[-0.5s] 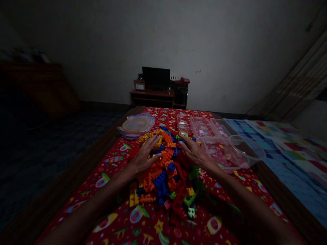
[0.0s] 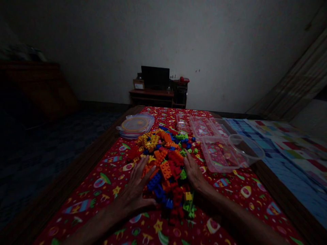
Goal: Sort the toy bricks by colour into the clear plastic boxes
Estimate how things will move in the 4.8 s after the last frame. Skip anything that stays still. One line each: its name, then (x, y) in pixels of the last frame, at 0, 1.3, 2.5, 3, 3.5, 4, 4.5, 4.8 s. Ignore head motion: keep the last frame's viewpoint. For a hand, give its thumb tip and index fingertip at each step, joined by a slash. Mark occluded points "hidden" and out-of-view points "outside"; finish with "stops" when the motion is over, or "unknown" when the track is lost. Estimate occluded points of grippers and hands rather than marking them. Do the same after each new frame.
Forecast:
pile of multicoloured toy bricks: (166, 170) (154, 160) (155, 159) (157, 170) (157, 170) (155, 170) (151, 165) (153, 163)
left hand: (158, 199)/(156, 168) (174, 191)/(179, 184) (169, 184)/(176, 174) (148, 167)/(148, 148) (134, 160)/(138, 146) (132, 193)/(133, 169) (164, 227)/(175, 210) (160, 200)/(170, 187)

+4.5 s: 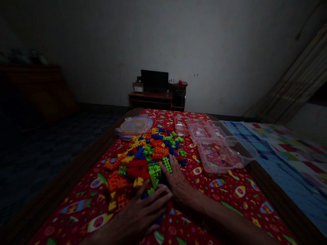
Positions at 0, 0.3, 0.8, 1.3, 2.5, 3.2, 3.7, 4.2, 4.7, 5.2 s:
pile of multicoloured toy bricks: (148, 165) (150, 164) (149, 166) (143, 173) (151, 174) (158, 175) (165, 172) (160, 165) (162, 167) (166, 167)
left hand: (160, 227)/(170, 210) (157, 200)/(166, 187) (146, 176)/(156, 163) (116, 151)/(120, 146) (135, 152)/(130, 144) (168, 149)/(162, 136) (186, 138)/(183, 130) (108, 215)/(109, 182) (147, 187)/(151, 165) (179, 139)/(175, 127)
right hand: (162, 186)/(161, 165) (178, 155)/(176, 144) (166, 127)/(166, 127) (155, 132)/(159, 138) (185, 161)/(181, 152) (182, 158)/(180, 150) (180, 164)/(182, 146) (152, 218)/(141, 206) (182, 157)/(178, 147) (176, 165)/(173, 151)

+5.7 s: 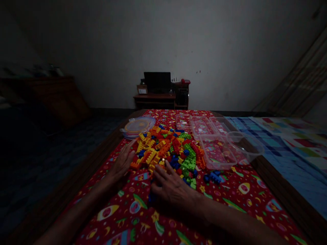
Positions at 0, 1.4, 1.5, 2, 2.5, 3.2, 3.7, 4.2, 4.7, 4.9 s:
pile of multicoloured toy bricks: (168, 153) (167, 164) (168, 165) (172, 162) (167, 160) (169, 159) (169, 160) (167, 163) stops
left hand: (134, 150)/(136, 140) (146, 143)/(147, 138) (153, 143)/(154, 137) (166, 155)/(172, 144) (167, 235)/(188, 230) (180, 170)/(188, 161) (165, 142)/(166, 138) (159, 144)/(164, 130) (160, 135)/(161, 132) (159, 135)/(161, 127)
right hand: (157, 192)/(153, 187) (162, 134)/(159, 134) (164, 136)/(161, 136) (206, 147)/(204, 153) (207, 185)/(199, 177) (191, 134)/(186, 133) (181, 139)/(178, 141) (175, 156)/(170, 146) (183, 141)/(179, 140) (182, 142)/(179, 141)

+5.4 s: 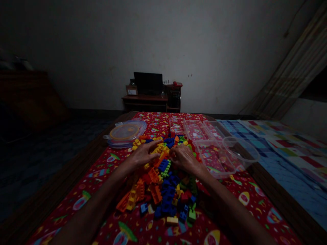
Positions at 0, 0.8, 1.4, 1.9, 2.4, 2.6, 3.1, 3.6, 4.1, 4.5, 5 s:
bunch of yellow bricks: hidden (163, 144) (176, 139) (183, 121) (174, 127) stops
orange brick: hidden hidden hidden hidden hidden hidden hidden (160, 156) (161, 156) (162, 149) (161, 145)
left hand: (161, 155)/(163, 141) (168, 149)/(166, 144) (163, 147)/(167, 145) (158, 149)/(163, 148) (163, 166)/(166, 154) (160, 165)/(165, 154) (157, 152)/(162, 145) (155, 151)/(161, 138) (162, 160)/(159, 155) (162, 152)/(161, 152) (160, 147)/(163, 142)
right hand: (172, 158)/(172, 157) (166, 153)/(165, 142) (179, 146)/(176, 139) (184, 125)/(183, 122) (186, 140)/(182, 142) (189, 149)/(183, 151) (179, 146)/(179, 140) (182, 147)/(176, 140) (179, 158)/(173, 149) (175, 153)/(171, 152) (172, 153)/(170, 151)

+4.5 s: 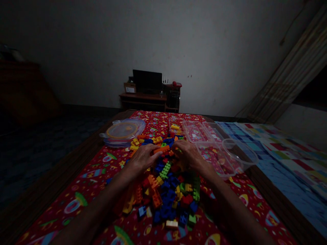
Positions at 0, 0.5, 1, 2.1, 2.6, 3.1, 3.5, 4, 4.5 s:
bunch of yellow bricks: (175, 127) (175, 127) (175, 127) (171, 125) (182, 126) (191, 128) (198, 128) (197, 132) (195, 138)
orange brick: (162, 150) (162, 145) (172, 147) (173, 129) stops
left hand: (162, 152)/(161, 152) (160, 147)/(163, 142) (169, 156)/(172, 149) (166, 152)/(169, 148) (167, 153)/(170, 149) (167, 154)/(170, 150) (168, 154)/(170, 150) (166, 154)/(168, 148) (158, 154)/(160, 142)
right hand: (175, 154)/(171, 152) (173, 154)/(170, 151) (169, 151)/(170, 145) (170, 121)/(170, 117) unknown

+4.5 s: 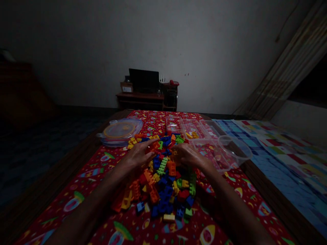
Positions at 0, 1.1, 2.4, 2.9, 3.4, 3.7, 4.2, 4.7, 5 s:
handful of orange bricks: hidden (159, 177) (160, 160) (178, 127) (175, 128) stops
left hand: (154, 152)/(157, 141) (151, 178)/(156, 174) (159, 149)/(158, 142) (153, 139)/(155, 141) (152, 141)/(155, 142) (156, 144)/(158, 145) (200, 230)/(209, 216) (182, 183)/(184, 180) (165, 167)/(171, 167)
right hand: (178, 159)/(171, 151) (167, 164)/(170, 160) (166, 166)/(152, 154) (178, 130)/(177, 125) unknown

